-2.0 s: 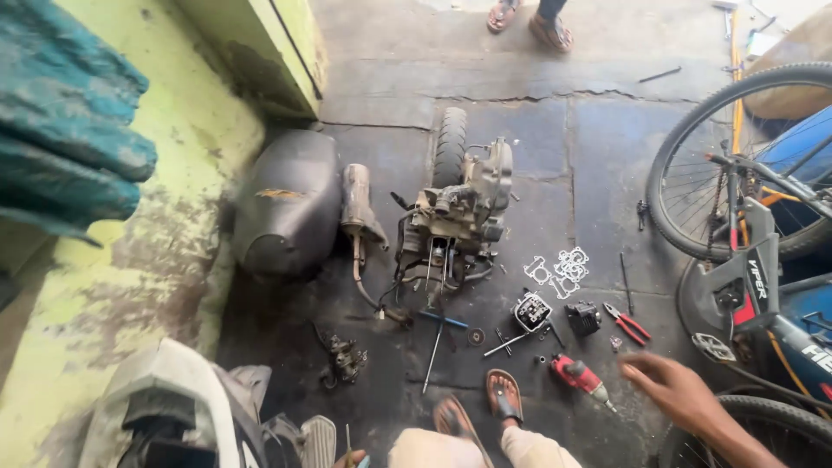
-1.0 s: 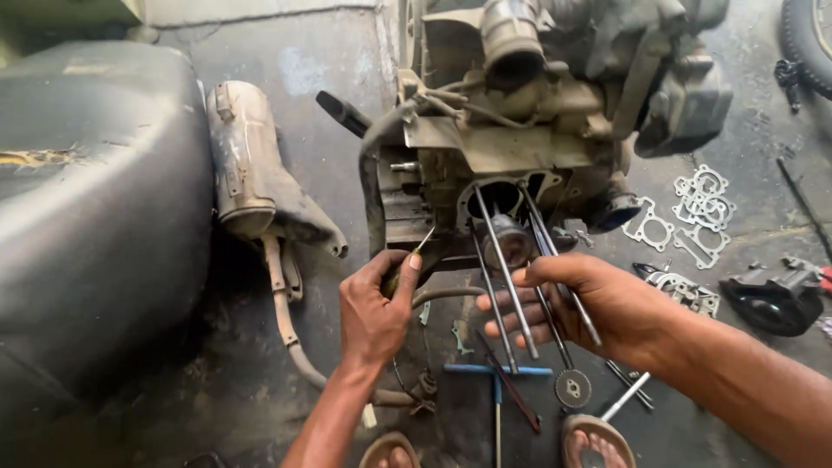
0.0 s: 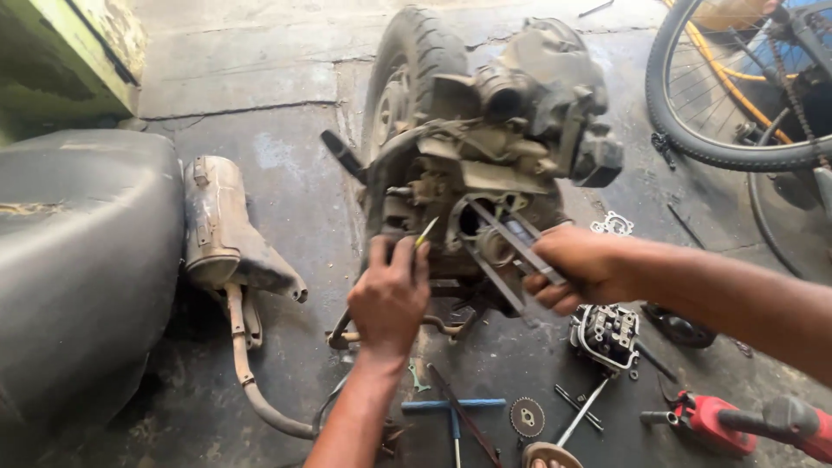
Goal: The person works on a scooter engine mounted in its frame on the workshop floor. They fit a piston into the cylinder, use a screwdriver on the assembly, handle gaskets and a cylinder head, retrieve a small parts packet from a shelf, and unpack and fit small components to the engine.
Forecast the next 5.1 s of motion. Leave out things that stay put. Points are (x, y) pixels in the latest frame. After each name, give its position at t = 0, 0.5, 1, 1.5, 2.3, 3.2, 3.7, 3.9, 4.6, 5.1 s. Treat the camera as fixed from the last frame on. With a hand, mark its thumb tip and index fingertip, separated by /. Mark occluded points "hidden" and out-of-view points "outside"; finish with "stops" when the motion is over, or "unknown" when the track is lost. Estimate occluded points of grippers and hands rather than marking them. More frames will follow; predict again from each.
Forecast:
small yellow screwdriver: (421, 239) (289, 270) (349, 300) (380, 318) (352, 314) (447, 265) (448, 264) (449, 264) (453, 259) (456, 254)
metal piston: (495, 244) (484, 233) (437, 234) (452, 225) (464, 234) (466, 244) (473, 246) (480, 244) stops
scooter engine with rear wheel: (484, 162) (477, 140) (439, 145) (426, 155) (439, 168) stops
left hand: (425, 245)/(414, 245) (307, 269)/(321, 281) (350, 302)/(355, 312) (383, 319)/(379, 318) (352, 292)/(363, 297) (444, 268)/(449, 255) (449, 273)/(449, 252) (448, 268)/(454, 255) (460, 268)/(458, 260) (451, 260)/(458, 250)
right hand: (527, 261)/(533, 263) (479, 240)/(482, 260) (458, 228)/(464, 257) (490, 218)/(504, 244) (504, 261)/(502, 212) (508, 262)/(513, 226) (520, 259)/(513, 224) (526, 255)/(520, 220) stops

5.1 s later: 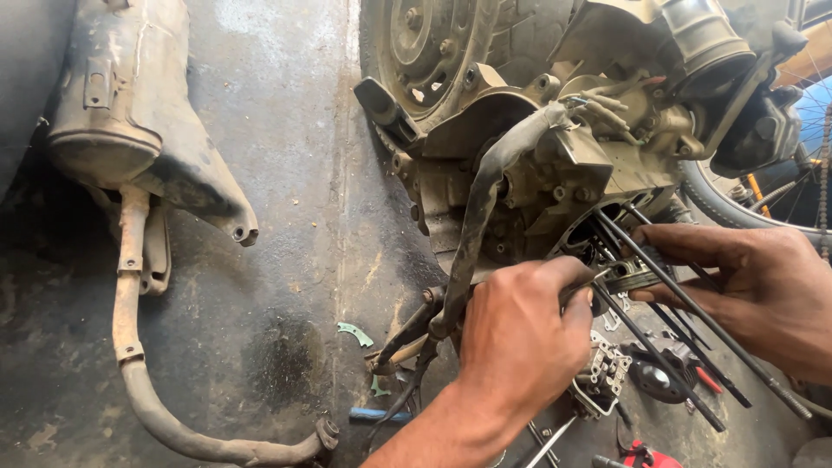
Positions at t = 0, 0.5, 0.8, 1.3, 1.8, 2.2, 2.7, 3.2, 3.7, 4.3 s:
small yellow screwdriver: (581, 283) (576, 287) (595, 278) (602, 277) (606, 283) (600, 269) (605, 266) (607, 261) (609, 261) (618, 260)
metal piston: (630, 273) (636, 275) (637, 271) (648, 271) (652, 273) (637, 265) (620, 270) (629, 261) stops
left hand: (578, 293)/(578, 275) (578, 294)/(586, 274) (584, 297)/(596, 279) (595, 285)/(587, 283) (601, 290)/(596, 290) (598, 278)/(590, 286) (609, 275)/(596, 269) (605, 271)/(595, 274) (606, 270)/(594, 271) (602, 263)/(590, 260)
right hand: (651, 291)/(634, 235) (664, 293)/(647, 238) (663, 291)/(649, 233) (674, 292)/(657, 233) (655, 284)/(655, 252) (644, 270)/(639, 243) (643, 258)/(640, 237) (640, 244)/(641, 223) (633, 244)/(631, 226) (638, 250)/(634, 235)

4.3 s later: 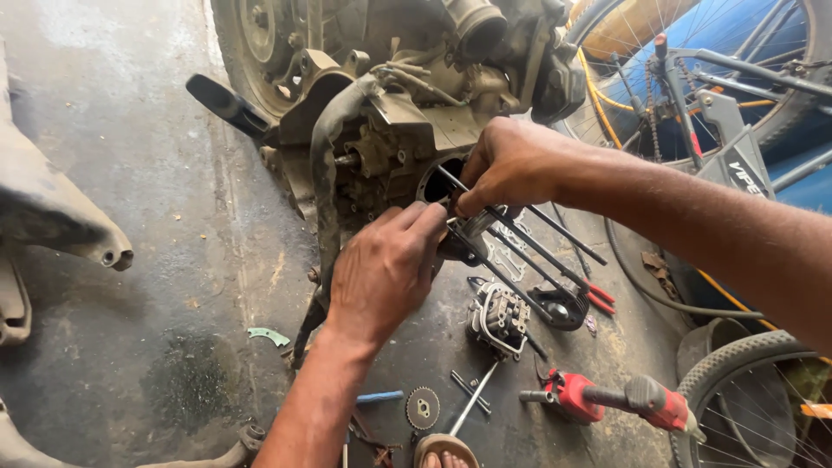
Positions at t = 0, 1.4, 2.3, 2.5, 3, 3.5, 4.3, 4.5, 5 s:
small yellow screwdriver: (450, 221) (447, 235) (342, 359) (187, 385) (167, 392) (159, 382) (339, 260) (391, 235) (404, 228)
metal piston: (473, 220) (468, 228) (459, 224) (447, 224) (429, 224) (431, 218) stops
left hand: (439, 226)/(431, 226) (451, 240)/(445, 248) (355, 350)/(352, 345) (204, 369)/(199, 367) (170, 393)/(152, 388) (173, 385)/(159, 388) (355, 268)/(351, 238) (388, 244)/(392, 231) (401, 242)/(401, 228)
right hand: (468, 209)/(467, 197) (454, 216)/(445, 207) (438, 211)/(447, 201) (447, 209)/(439, 184) (492, 208)/(455, 168) (449, 233)/(433, 183) (445, 221)/(431, 189) (447, 225)/(431, 195) (448, 226)/(435, 196)

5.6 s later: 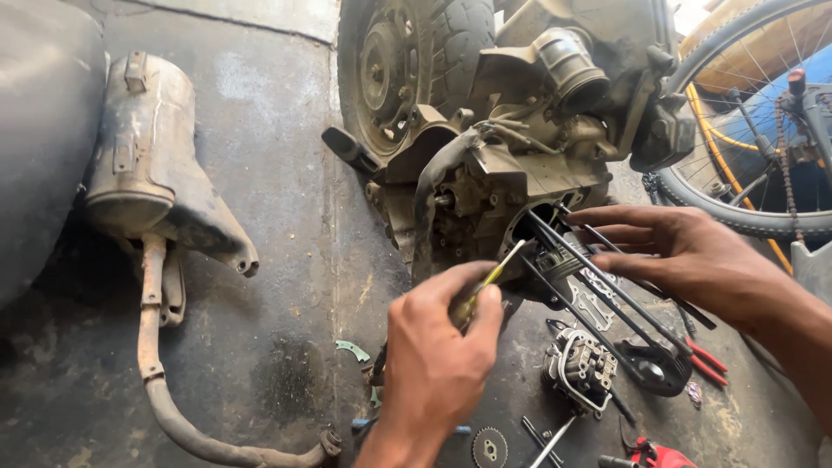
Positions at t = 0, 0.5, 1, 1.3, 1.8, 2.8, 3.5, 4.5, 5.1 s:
small yellow screwdriver: (487, 281) (795, 391) (711, 338) (616, 266) (625, 247) hidden hidden hidden hidden
metal piston: (562, 257) (575, 243) (575, 243) (560, 244) (570, 244) (567, 255) stops
left hand: (497, 291)/(496, 272) outside/(805, 396) (587, 292)/(547, 249) (573, 271)/(534, 239) (573, 263)/(533, 229) (580, 275)/(540, 237) (584, 283)/(547, 245) (580, 281)/(551, 242) (582, 279)/(557, 243)
right hand: (606, 265)/(581, 223) (767, 412)/(719, 367) (705, 304)/(663, 295) (617, 277)/(590, 254) (600, 261)/(571, 243) (589, 274)/(572, 254) (592, 272)/(575, 256) (600, 271)/(577, 254) (603, 269)/(583, 251)

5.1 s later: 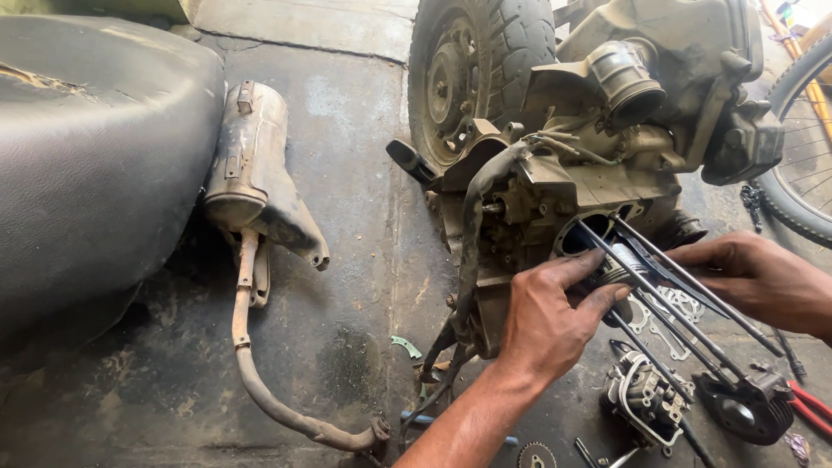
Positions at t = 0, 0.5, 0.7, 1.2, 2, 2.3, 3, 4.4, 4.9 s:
metal piston: (619, 269) (619, 268) (616, 268) (617, 270) (617, 270) (620, 269) (618, 269) (626, 285) (717, 356)
left hand: (626, 292)/(607, 257) (626, 291)/(607, 256) (624, 290)/(608, 255) (624, 292)/(607, 257) (625, 294)/(604, 259) (627, 294)/(608, 258) (627, 295)/(606, 253) (639, 308)/(622, 268) (736, 382)/(709, 323)
right hand: (673, 290)/(654, 270) (665, 287)/(645, 269) (665, 287)/(645, 267) (672, 290)/(653, 271) (667, 288)/(643, 272) (663, 288)/(644, 276) (673, 304)/(638, 283) (687, 287)/(670, 276) (729, 325)/(723, 303)

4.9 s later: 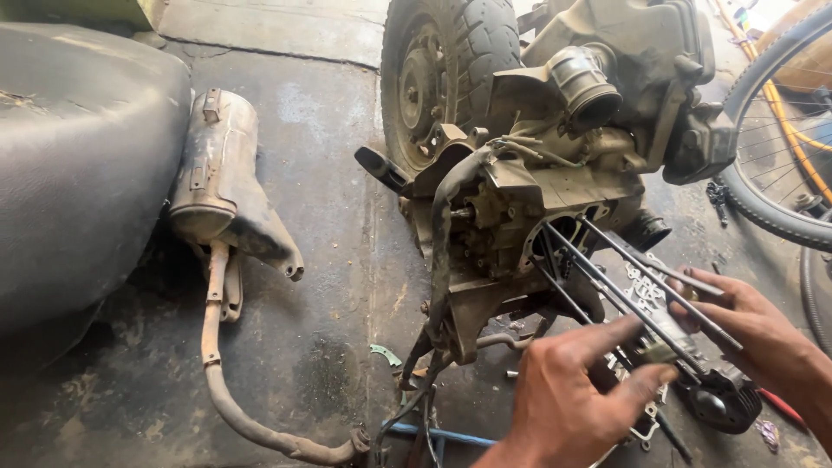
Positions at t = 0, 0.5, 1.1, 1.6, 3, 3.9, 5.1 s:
small yellow screwdriver: hidden (687, 297) (595, 407) hidden outside hidden hidden
metal piston: (654, 344) (722, 389) (749, 440) (632, 431) (652, 457) hidden hidden
left hand: (669, 368)/(648, 314) (709, 416)/(721, 390) (714, 463)/(762, 446) (698, 460)/(711, 459) (464, 398)/(458, 382) unknown
right hand: (684, 317)/(679, 297) (682, 310)/(666, 307) (608, 429)/(607, 432) outside outside/(652, 425) unknown

